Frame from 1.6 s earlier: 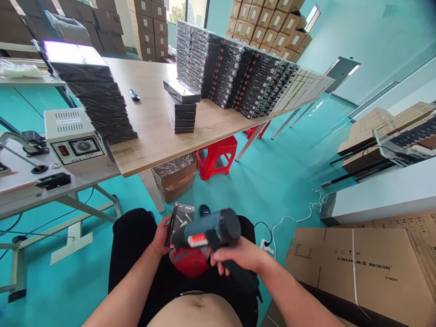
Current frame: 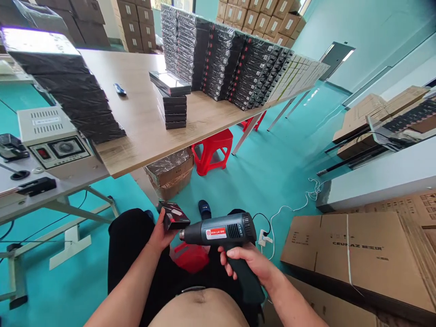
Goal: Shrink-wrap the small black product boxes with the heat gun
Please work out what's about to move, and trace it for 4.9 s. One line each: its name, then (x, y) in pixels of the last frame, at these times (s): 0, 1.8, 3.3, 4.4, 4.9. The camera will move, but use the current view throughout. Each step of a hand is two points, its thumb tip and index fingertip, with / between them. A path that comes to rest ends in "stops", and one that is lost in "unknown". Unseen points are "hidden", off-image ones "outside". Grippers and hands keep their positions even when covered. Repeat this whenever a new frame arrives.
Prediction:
small black product box: (174, 216) (176, 214) (174, 216) (183, 229) (181, 227)
dark teal heat gun: (223, 232) (232, 218) (235, 233) (237, 217) (226, 231)
left hand: (169, 209)/(176, 208) (166, 210)/(174, 210) (171, 224)/(172, 218) (179, 225)/(181, 223) (175, 217)/(179, 219)
right hand: (229, 249)/(221, 247) (230, 233)/(224, 232) (237, 253)/(228, 249) (239, 232)/(230, 230) (231, 253)/(224, 252)

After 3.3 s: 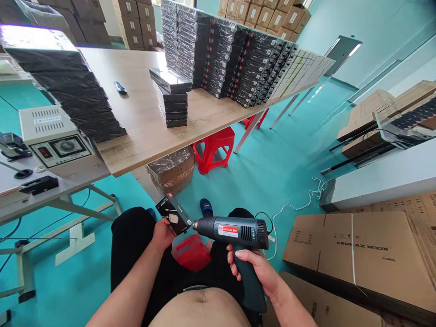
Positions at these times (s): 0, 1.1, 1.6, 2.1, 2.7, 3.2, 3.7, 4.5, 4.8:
small black product box: (174, 215) (184, 228) (181, 226) (173, 223) (180, 220) (182, 221) (179, 223) (179, 218) (179, 218)
dark teal heat gun: (236, 233) (238, 216) (227, 231) (217, 255) (243, 220) (235, 213) (219, 208) (227, 206) (224, 216)
left hand: (172, 223)/(173, 217) (180, 224)/(181, 222) (175, 216)/(180, 218) (166, 211)/(177, 214) (172, 213)/(186, 212) (174, 214)/(189, 216) (175, 214)/(186, 214) (172, 213)/(182, 212) (172, 213)/(181, 213)
right hand: (237, 252)/(229, 248) (239, 231)/(231, 230) (232, 253)/(224, 251) (231, 287)/(229, 287) (244, 231)/(236, 229) (236, 223)/(228, 222) (220, 230)/(214, 228) (228, 223)/(223, 222) (226, 235)/(221, 234)

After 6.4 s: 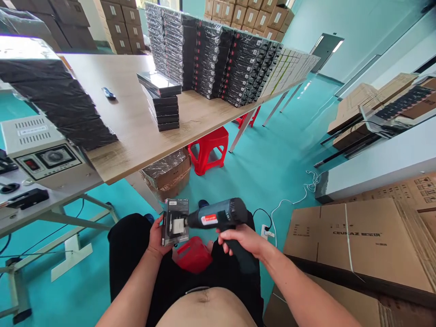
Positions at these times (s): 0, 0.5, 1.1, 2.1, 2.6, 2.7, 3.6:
dark teal heat gun: (220, 216) (221, 223) (225, 215) (233, 215) (226, 216) (225, 214) (237, 228)
left hand: (166, 217)/(175, 217) (163, 214)/(172, 214) (163, 214)/(169, 216) (163, 215)/(169, 214) (164, 214)/(171, 214) (164, 214)/(171, 214) (169, 227)/(170, 220)
right hand: (225, 237)/(219, 236) (219, 242)/(214, 242) (222, 231)/(217, 231) (233, 228)/(226, 228) (225, 230)/(219, 229) (223, 229)/(218, 229) (240, 246)/(232, 244)

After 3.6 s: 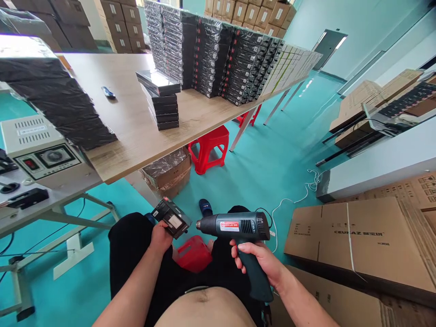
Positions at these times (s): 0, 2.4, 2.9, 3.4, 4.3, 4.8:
small black product box: (171, 218) (183, 221) (180, 226) (174, 225) (170, 223) (186, 217)
dark teal heat gun: (237, 227) (238, 221) (231, 211) (228, 244) (234, 238) (244, 226)
left hand: (170, 225)/(171, 218) (181, 227)/(180, 217) (175, 229)/(175, 221) (168, 223)/(169, 219) (163, 214)/(179, 213) (185, 226)/(184, 219)
right hand: (240, 245)/(231, 243) (239, 239)/(232, 237) (234, 228)/(226, 227) (236, 268)/(228, 265) (241, 259)/(231, 257) (249, 244)/(241, 241)

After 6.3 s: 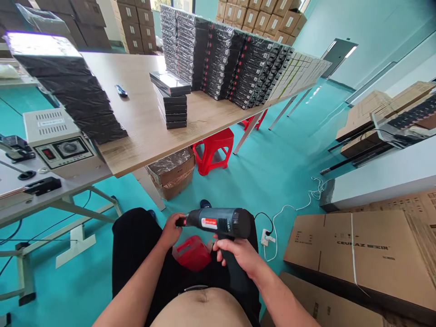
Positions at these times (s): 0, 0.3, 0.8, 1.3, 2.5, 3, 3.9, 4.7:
dark teal heat gun: (222, 223) (222, 225) (239, 218) (234, 222) (230, 242) (232, 240) (204, 243) (219, 229)
left hand: (179, 230)/(186, 218) (179, 229)/(186, 217) (178, 228)/(183, 216) (180, 227)/(184, 216) (168, 221)/(169, 217) (168, 220)/(169, 216) (170, 214)/(178, 212) unknown
right hand: (221, 243)/(216, 243) (226, 243)/(220, 241) (233, 234)/(228, 233) (235, 237)/(230, 236) (233, 263)/(226, 260) (239, 261)/(229, 259) (215, 262)/(212, 264) (226, 246)/(221, 245)

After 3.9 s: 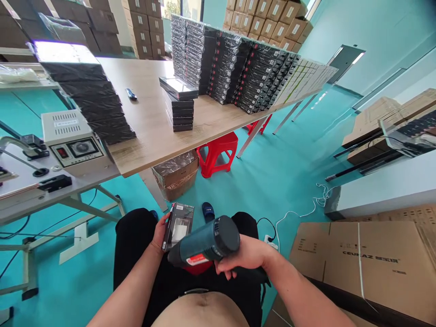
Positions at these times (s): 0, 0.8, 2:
small black product box: (178, 226) hidden (179, 215)
dark teal heat gun: (206, 244) (222, 231) (233, 232)
right hand: (217, 264)/(215, 265) (229, 249)/(223, 247) (239, 251)/(230, 248)

